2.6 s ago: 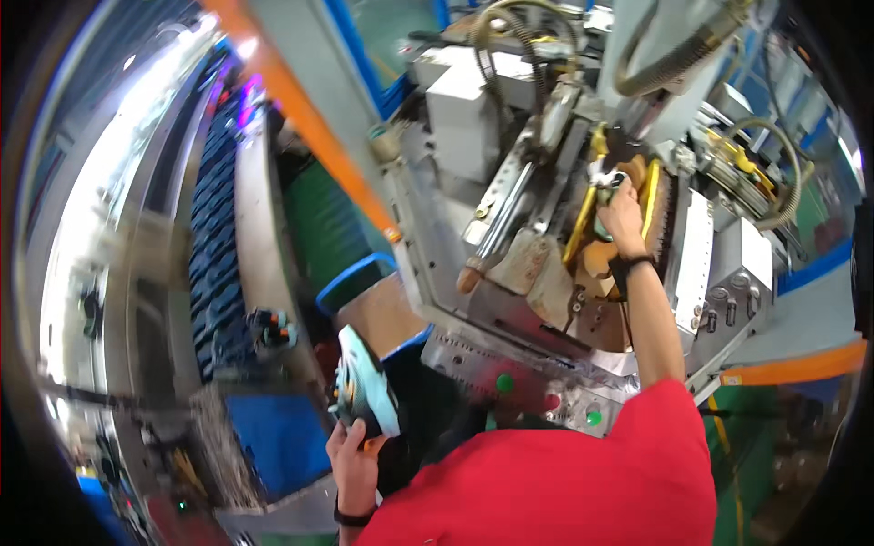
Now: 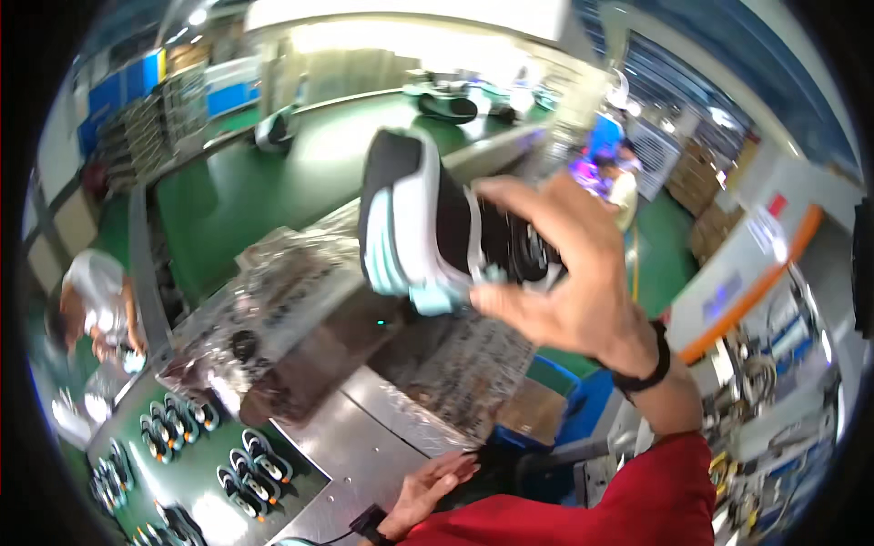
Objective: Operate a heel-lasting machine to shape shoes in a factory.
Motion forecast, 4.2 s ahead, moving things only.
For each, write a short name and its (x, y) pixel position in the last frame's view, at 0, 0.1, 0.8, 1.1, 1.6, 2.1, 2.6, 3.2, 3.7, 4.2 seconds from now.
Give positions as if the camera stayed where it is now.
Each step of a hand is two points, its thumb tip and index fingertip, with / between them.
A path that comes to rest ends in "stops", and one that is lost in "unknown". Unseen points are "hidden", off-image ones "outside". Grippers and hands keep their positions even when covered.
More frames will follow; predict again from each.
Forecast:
black and mint sneaker: (444, 229) (594, 359) (696, 534) outside (679, 543) (674, 543) (695, 528) (679, 529) (691, 524) (626, 444)
left hand: (451, 473)/(455, 453) (501, 473)/(508, 416) (712, 497)/(700, 494) outside (683, 529)/outside (677, 530)/outside (696, 516)/(689, 527) (677, 517)/(680, 526) (676, 539)/(675, 518) outside
right hand: (478, 284)/(491, 193) (593, 406)/(627, 326) (691, 544)/(702, 539) outside unknown

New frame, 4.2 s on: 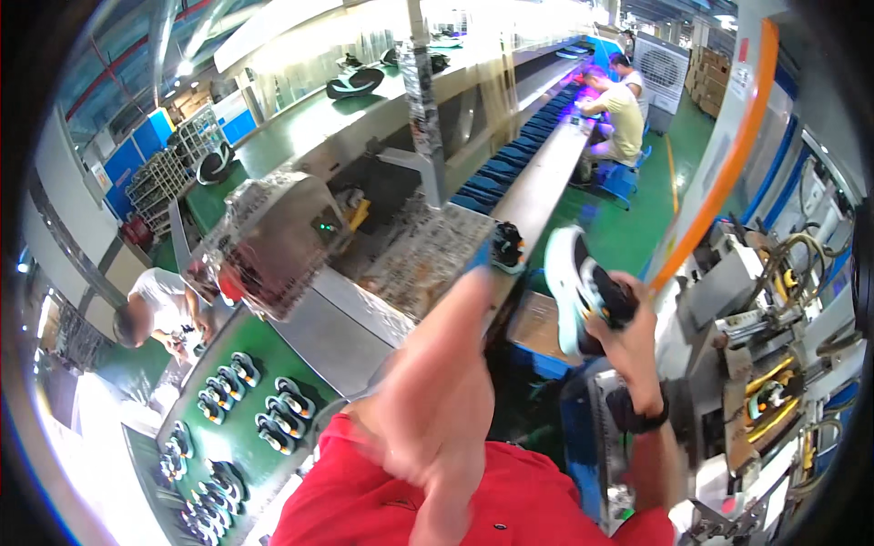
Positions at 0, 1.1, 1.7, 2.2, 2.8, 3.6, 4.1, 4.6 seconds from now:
black and mint sneaker: (584, 291) (525, 296) (718, 542) outside (742, 440) (755, 433) hidden hidden
black and mint sneaker: hidden hidden (763, 493) (752, 440) (727, 376) (547, 429) (355, 417) (256, 361)
left hand: (449, 491)/(434, 315) (496, 339)/(523, 251) (731, 494)/(725, 483) (737, 455)/(740, 438) (679, 392)/(674, 382) (528, 439)/(528, 440) (361, 417)/(358, 425) (268, 365)/(266, 372)
right hand: (593, 319)/(613, 276) (523, 312)/(548, 289) outside unknown

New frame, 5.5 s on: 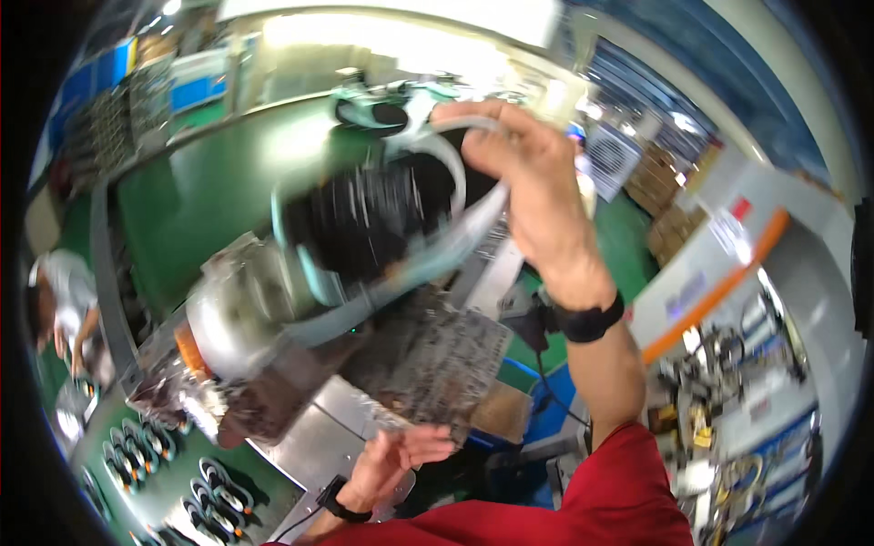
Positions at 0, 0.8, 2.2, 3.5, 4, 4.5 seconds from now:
black and mint sneaker: (362, 239) (655, 541) (663, 506) (709, 496) (709, 496) hidden
black and mint sneaker: hidden (705, 530) (685, 460) (664, 509) (599, 543) (300, 514)
left hand: (390, 434)/(434, 429) (662, 535)/(662, 517) (628, 479)/(622, 471) (602, 516)/(599, 515) (529, 536)/(524, 532) (308, 501)/(306, 502)
right hand: (460, 140)/(442, 116) outside/(665, 544) (676, 497)/(686, 501) (774, 453)/(783, 451) unknown

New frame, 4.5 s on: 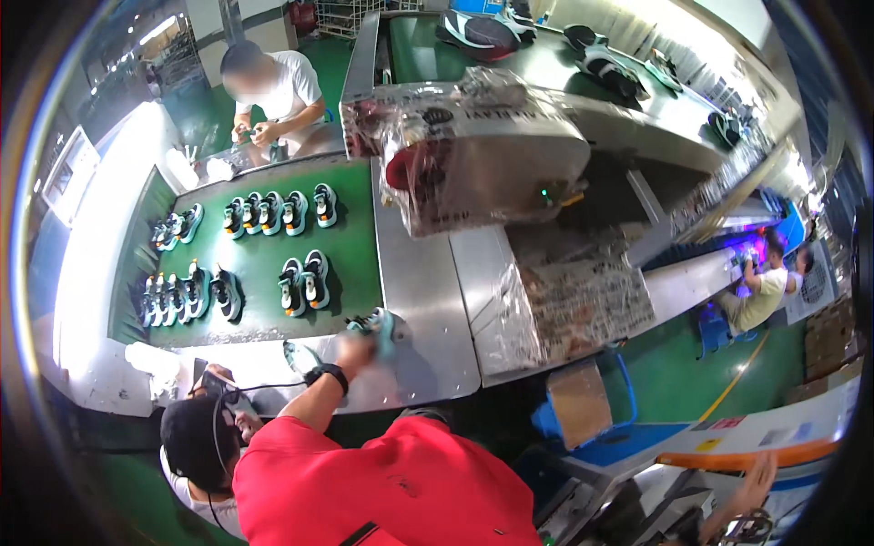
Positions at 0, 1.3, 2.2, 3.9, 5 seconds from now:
black and mint sneaker: (371, 332) (338, 272) stops
black and mint sneaker: (481, 35) (616, 288) outside outside outside
left hand: (379, 340)/(375, 342) (527, 333)/(559, 357) outside outside outside
right hand: (764, 475)/(769, 466) (695, 286)/(718, 238) outside outside unknown

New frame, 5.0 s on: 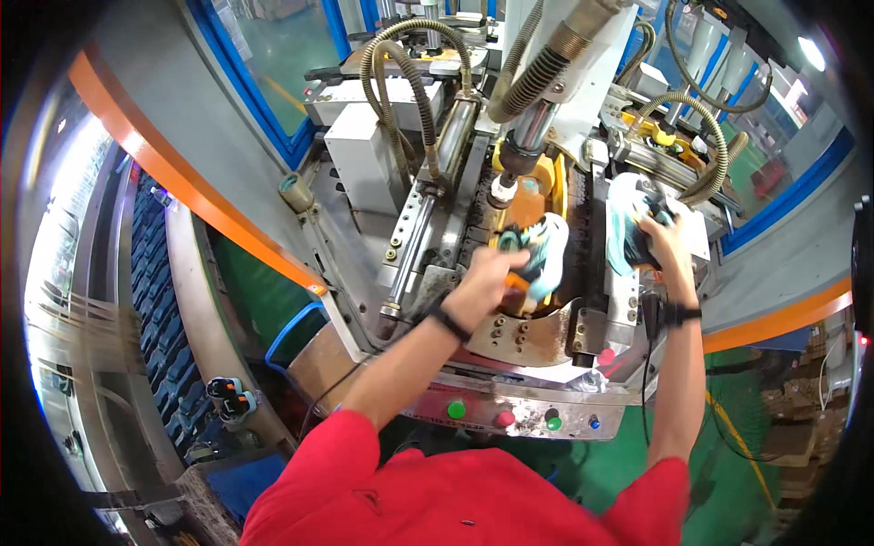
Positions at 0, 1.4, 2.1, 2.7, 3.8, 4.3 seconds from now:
black and mint sneaker: hidden hidden hidden hidden (673, 327) (587, 236)
black and mint sneaker: (638, 222) (523, 234) hidden hidden hidden hidden
black and mint sneaker: (535, 255) (371, 526) outside outside stops
black and mint sneaker: hidden hidden hidden hidden (526, 410) (687, 386)
left hand: (522, 253)/(524, 252) (379, 533)/(376, 523) outside outside (521, 452)/(486, 399) (595, 253)/(568, 237)
right hand: (643, 222)/(655, 220) (427, 369)/(423, 362) unknown

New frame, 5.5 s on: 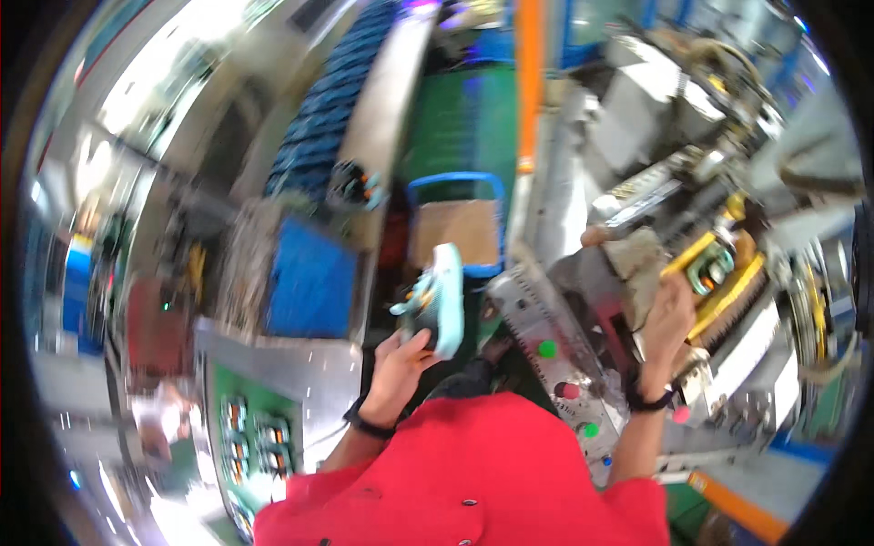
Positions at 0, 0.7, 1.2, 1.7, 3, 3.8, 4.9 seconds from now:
black and mint sneaker: (434, 303) (323, 412) (275, 405) (256, 407) hidden hidden hidden
black and mint sneaker: hidden hidden hidden hidden hidden (725, 295) (455, 365)
black and mint sneaker: hidden hidden hidden hidden (550, 372) (710, 495) (724, 315)
left hand: (422, 334)/(428, 322) (340, 403)/(347, 407) (303, 393)/(297, 406) (287, 395)/(282, 407) (527, 363)/(543, 308) (715, 311)/(714, 287) (445, 381)/(448, 372)
right hand: (666, 289)/(668, 275) (518, 242)/(517, 231) (116, 233)/(109, 229) (107, 251)/(109, 227) (552, 375)/(581, 346) (704, 513)/(713, 513) (577, 347)/(577, 335)

